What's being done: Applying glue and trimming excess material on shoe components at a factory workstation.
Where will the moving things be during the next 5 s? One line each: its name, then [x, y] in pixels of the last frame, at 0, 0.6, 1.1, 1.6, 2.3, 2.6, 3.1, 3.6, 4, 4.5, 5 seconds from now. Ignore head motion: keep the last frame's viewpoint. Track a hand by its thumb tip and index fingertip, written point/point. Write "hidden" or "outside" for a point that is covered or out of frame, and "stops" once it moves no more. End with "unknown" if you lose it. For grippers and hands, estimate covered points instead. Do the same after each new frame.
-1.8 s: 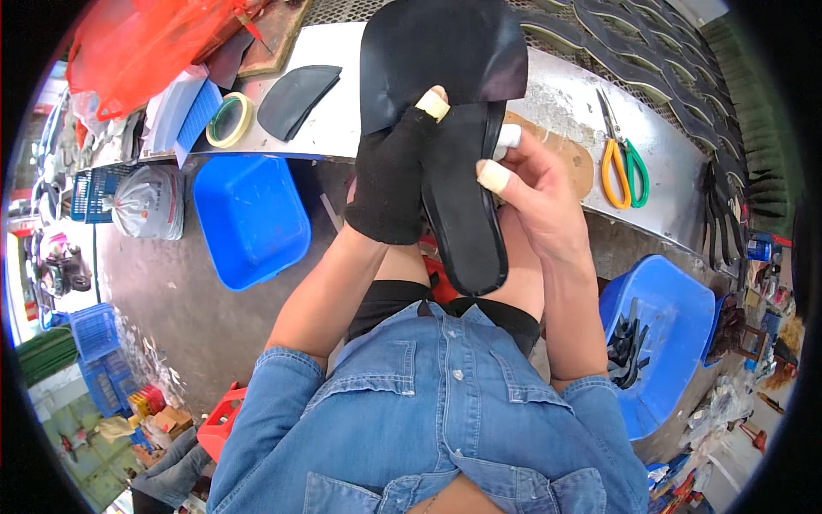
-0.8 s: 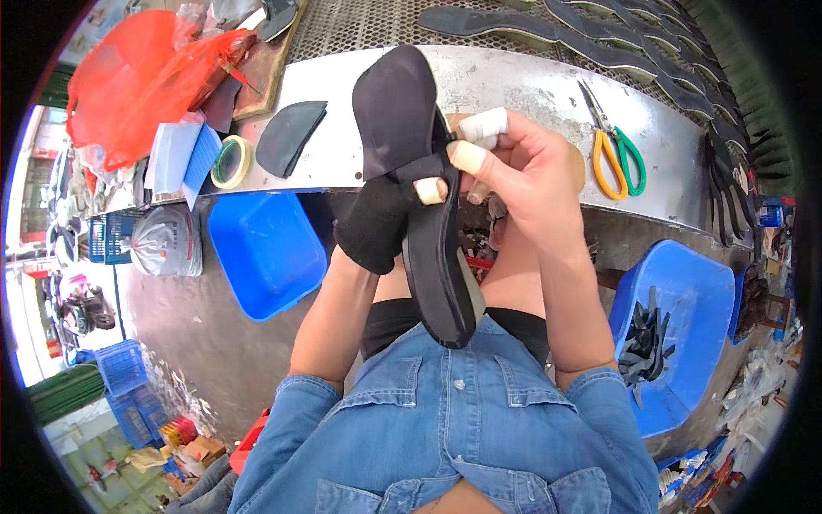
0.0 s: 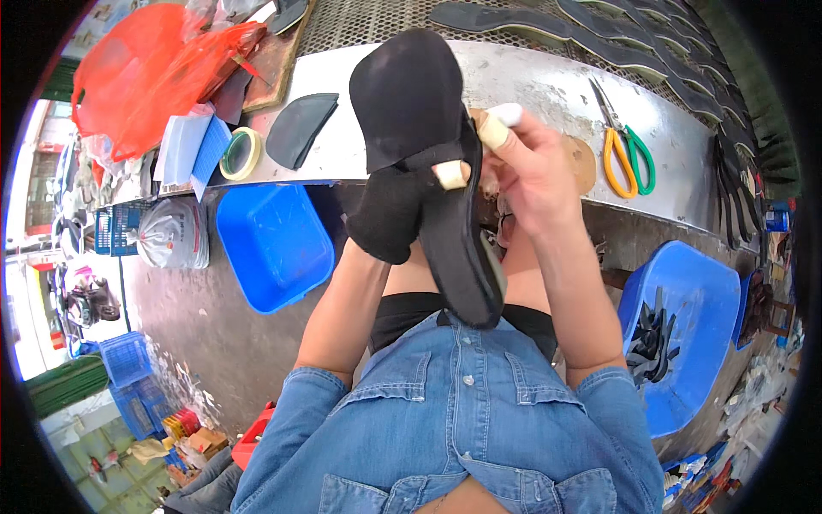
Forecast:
black insole with wide leather toe cover: [434, 167] [450, 154] [451, 155] [452, 145] [445, 133] [449, 135] [469, 155] [466, 162] [440, 134] [403, 119] [400, 121]
scissors with yellow and green handles: [619, 141] [619, 141] [619, 141] [619, 141] [619, 141] [619, 141] [619, 141] [619, 141] [618, 128] [478, 215] [473, 209]
left hand: [463, 176]/[464, 148] [469, 168]/[459, 145] [470, 156]/[466, 137] [461, 150]/[442, 124] [462, 125]/[450, 105] [463, 125]/[454, 107] [476, 154]/[476, 142] [472, 176]/[482, 152] [456, 160]/[457, 137] [436, 134]/[427, 104] [434, 131]/[424, 93]
right hand: [482, 132]/[475, 122] [484, 132]/[485, 124] [493, 102]/[487, 101] [482, 148]/[477, 158] [500, 181]/[484, 174] [492, 179]/[485, 181] [500, 165]/[498, 166] [579, 153]/[576, 132] [636, 163]/[644, 148] [520, 274]/[493, 245] [502, 271]/[483, 233]

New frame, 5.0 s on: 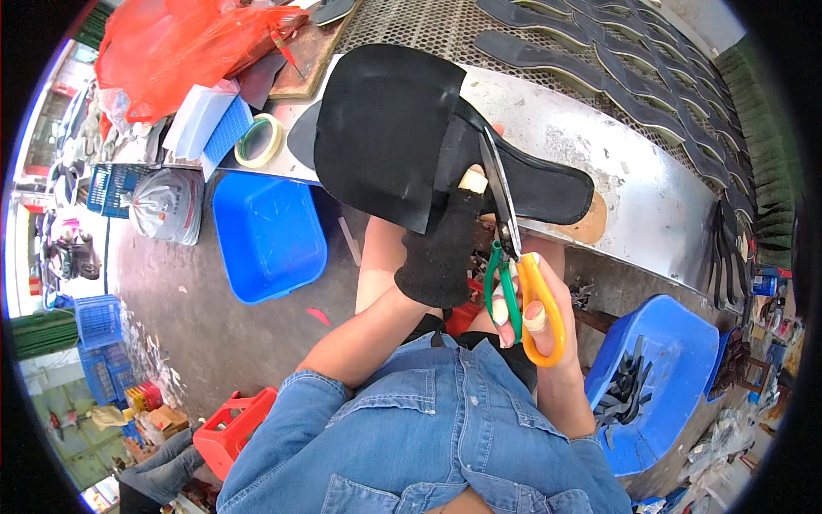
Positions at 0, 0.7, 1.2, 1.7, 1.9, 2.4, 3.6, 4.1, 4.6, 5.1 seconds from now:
black insole with wide leather toe cover: [447, 152] [448, 154] [447, 147] [505, 187] [506, 186] [507, 180] [528, 171] [562, 214] [562, 208] [577, 189]
scissors with yellow and green handles: [512, 257] [513, 256] [632, 219] [623, 190] stops
left hand: [480, 170]/[474, 128] [479, 174]/[479, 135] [452, 171]/[446, 154] [514, 218]/[507, 179] [515, 218]/[510, 186] [515, 206]/[511, 174] [479, 164]/[497, 166] [516, 200]/[529, 205] [529, 202]/[537, 198] [515, 186]/[545, 193]
right hand: [520, 314]/[503, 272] [513, 313]/[500, 279] [616, 237]/[618, 230] [549, 196]/[540, 191] [548, 195]/[547, 188] [561, 191]/[551, 174] [541, 257]/[558, 213] [646, 222]/[622, 206] [638, 226]/[615, 216] [579, 296]/[588, 238]

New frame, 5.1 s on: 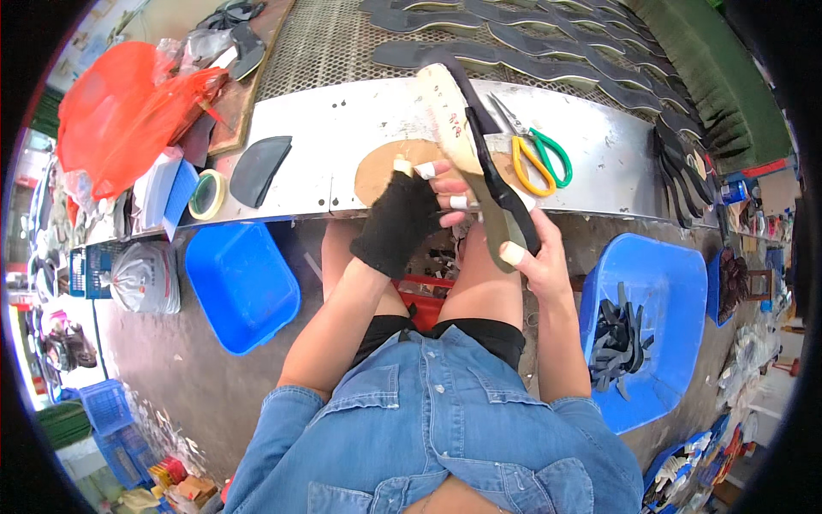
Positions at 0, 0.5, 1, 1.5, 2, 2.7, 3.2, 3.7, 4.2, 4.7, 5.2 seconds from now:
black insole with wide leather toe cover: [478, 154] [468, 153] [452, 164] [447, 152] [658, 122] [684, 142] [684, 142] hidden hidden hidden hidden
dark gray insole: hidden hidden hidden hidden hidden hidden hidden outside outside outside [326, 62]
left hand: [413, 169]/[446, 167] [444, 180]/[445, 161] [346, 143]/[365, 136] [398, 191]/[395, 170] [390, 152]/[399, 140] [317, 165]/[327, 155] [314, 151]/[320, 142] [341, 160]/[342, 143] [352, 155]/[349, 145] [338, 123]/[340, 123] [309, 59]/[305, 65]
right hand: [501, 248]/[502, 195] [499, 232]/[533, 181] [523, 201]/[508, 144] [535, 164]/[551, 140] [669, 177]/[690, 160] [748, 168]/[753, 171] [527, 97]/[529, 82] outside outside outside outside

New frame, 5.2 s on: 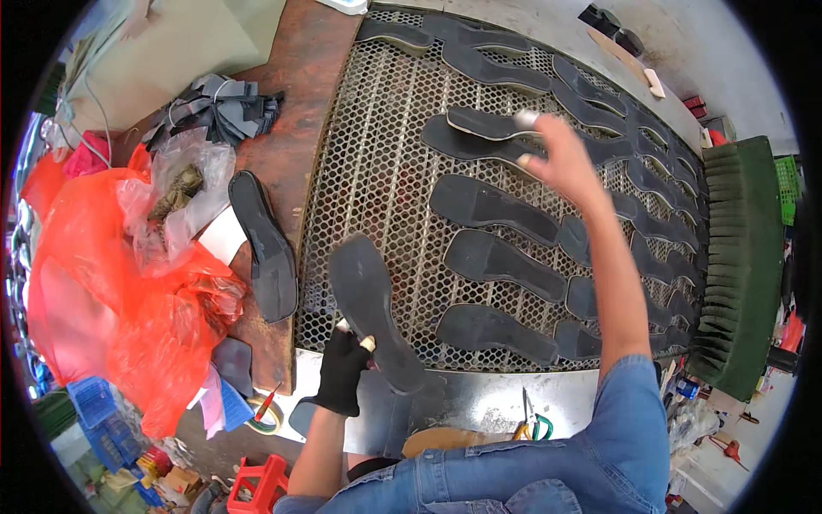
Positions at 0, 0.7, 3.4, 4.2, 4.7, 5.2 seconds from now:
dark gray insole: [372, 312] [347, 331] [420, 421] stops
dark gray insole: [498, 125] [482, 105] hidden hidden hidden hidden
tangled bunch of black strips: [548, 482] [548, 482] [548, 482] [551, 453] [551, 466] [558, 489]
left hand: [360, 342]/[346, 312] [347, 354]/[315, 330] outside [440, 505]/[442, 500] [438, 493]/[441, 485] [537, 477]/[542, 469]
right hand: [516, 173]/[512, 130] [526, 119]/[523, 90] [577, 460]/[588, 457] [579, 451]/[577, 450] [599, 466]/[595, 463] [542, 479]/[541, 477]

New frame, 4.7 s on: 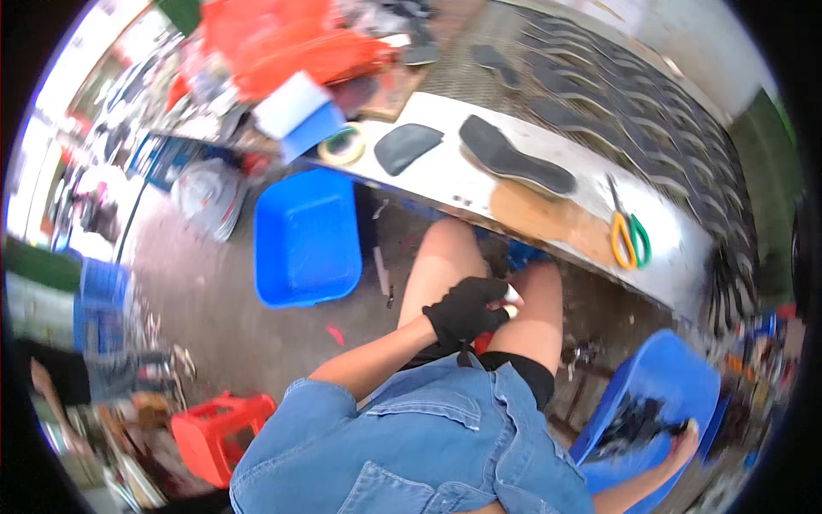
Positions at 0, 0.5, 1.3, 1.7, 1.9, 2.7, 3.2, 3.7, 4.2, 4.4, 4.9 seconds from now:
black insole with wide leather toe cover: hidden hidden [755, 273] [755, 273] [755, 273] [749, 248] [726, 227] [708, 227] [678, 218] [671, 223] [652, 251]
long black leather strip: hidden [612, 407] [632, 384] [632, 357] [631, 341] [621, 265] [610, 268] [600, 265] [603, 256] [603, 244] [577, 263]
tangled bunch of black strips: [632, 424] [654, 415] [648, 415] [652, 402] [642, 404] [640, 391] stops
left hand: [515, 313]/[519, 303] [635, 382]/[637, 382] [632, 374]/[642, 364] [644, 413]/[647, 405] [638, 410]/[644, 396] [625, 305]/[627, 297] [621, 299]/[626, 284] [615, 295]/[620, 283] [614, 251]/[618, 249] [615, 224]/[620, 221] [588, 273]/[592, 267]
right hand: [690, 425]/[684, 425] [638, 399]/[635, 397] [698, 453]/[699, 451] [692, 422]/[695, 417] [713, 490]/[715, 489] [745, 281]/[764, 273] [723, 292]/[710, 265] [707, 294]/[689, 268] [702, 286]/[711, 254] [701, 282]/[722, 239] [699, 275]/[701, 242]

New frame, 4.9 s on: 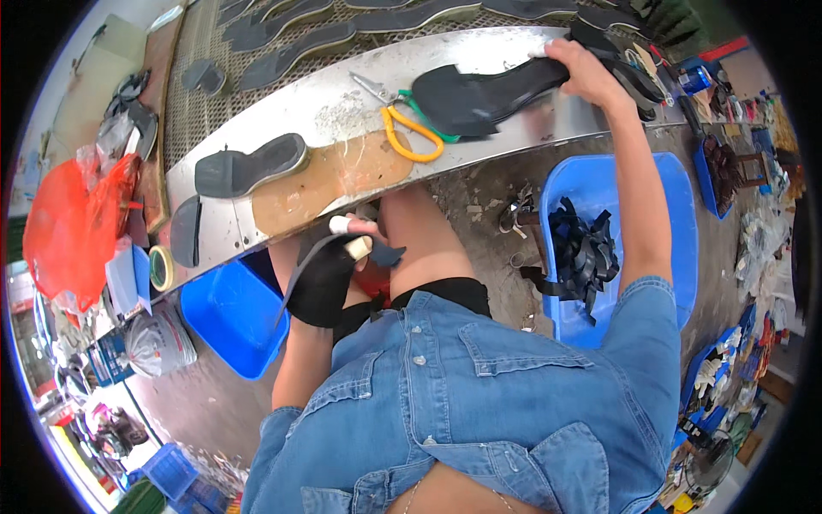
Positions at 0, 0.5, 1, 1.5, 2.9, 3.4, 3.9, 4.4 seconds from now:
black insole with wide leather toe cover: [488, 96] [483, 96] [594, 47] hidden hidden hidden hidden hidden
long black leather strip: [337, 244] [347, 214] [350, 210] [276, 204] [300, 252] [307, 242] [296, 246] [258, 292]
left hand: [360, 241]/[363, 228] [337, 206]/[356, 204] [337, 205]/[351, 191] [295, 218]/[279, 181] [294, 257]/[300, 245] [307, 254]/[313, 242] [274, 239]/[282, 221] [239, 285]/[237, 268]
right hand: [566, 85]/[543, 49] [552, 73]/[534, 47] [628, 59]/[650, 38] [311, 203]/[306, 197] [307, 252]/[300, 240] [325, 250]/[321, 239] [669, 245]/[664, 238] [360, 197]/[347, 183]

